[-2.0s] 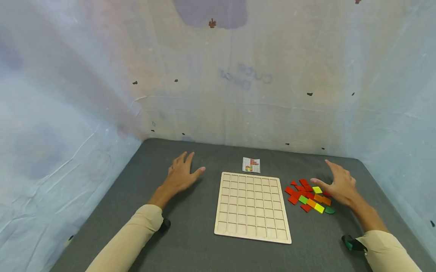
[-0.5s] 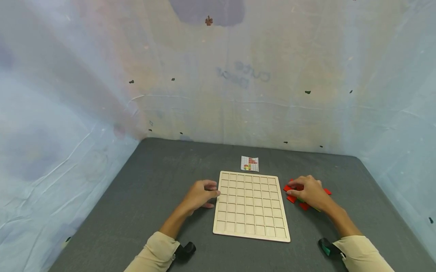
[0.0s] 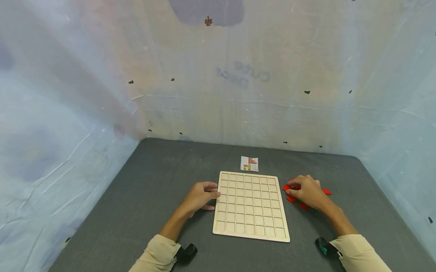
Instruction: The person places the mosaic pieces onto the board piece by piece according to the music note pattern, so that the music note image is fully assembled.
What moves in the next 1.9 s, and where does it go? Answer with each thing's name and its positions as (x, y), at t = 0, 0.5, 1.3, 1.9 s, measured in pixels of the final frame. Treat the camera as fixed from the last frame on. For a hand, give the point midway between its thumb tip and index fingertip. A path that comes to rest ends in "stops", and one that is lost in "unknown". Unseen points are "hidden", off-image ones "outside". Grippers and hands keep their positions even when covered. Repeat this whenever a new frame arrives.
red square mosaic tile: (286, 188) (286, 188) (280, 182) (267, 177)
right hand: (284, 189) (284, 190) (277, 185) (265, 180)

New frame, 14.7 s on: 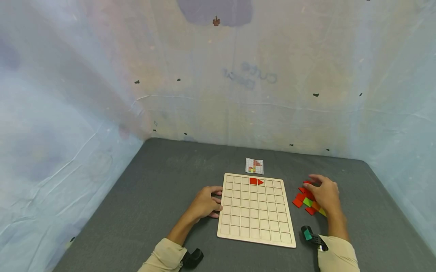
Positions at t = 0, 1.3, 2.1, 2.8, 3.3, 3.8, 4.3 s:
red square mosaic tile: (307, 183) (305, 183) (294, 179) (279, 180) (272, 181) (266, 183) (261, 185)
right hand: (306, 182) (305, 187) (292, 182) (278, 182) (270, 183) (264, 185) (258, 187)

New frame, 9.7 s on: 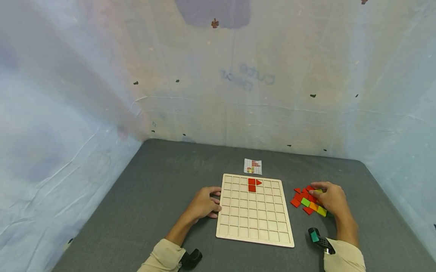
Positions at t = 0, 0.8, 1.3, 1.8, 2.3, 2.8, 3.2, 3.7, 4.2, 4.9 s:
red square mosaic tile: (309, 188) (297, 184) (285, 183) (274, 184) (267, 185) (262, 188) stops
right hand: (310, 190) (294, 185) (283, 183) (273, 184) (265, 187) (260, 188) (260, 188) (261, 187) (270, 183) (287, 180)

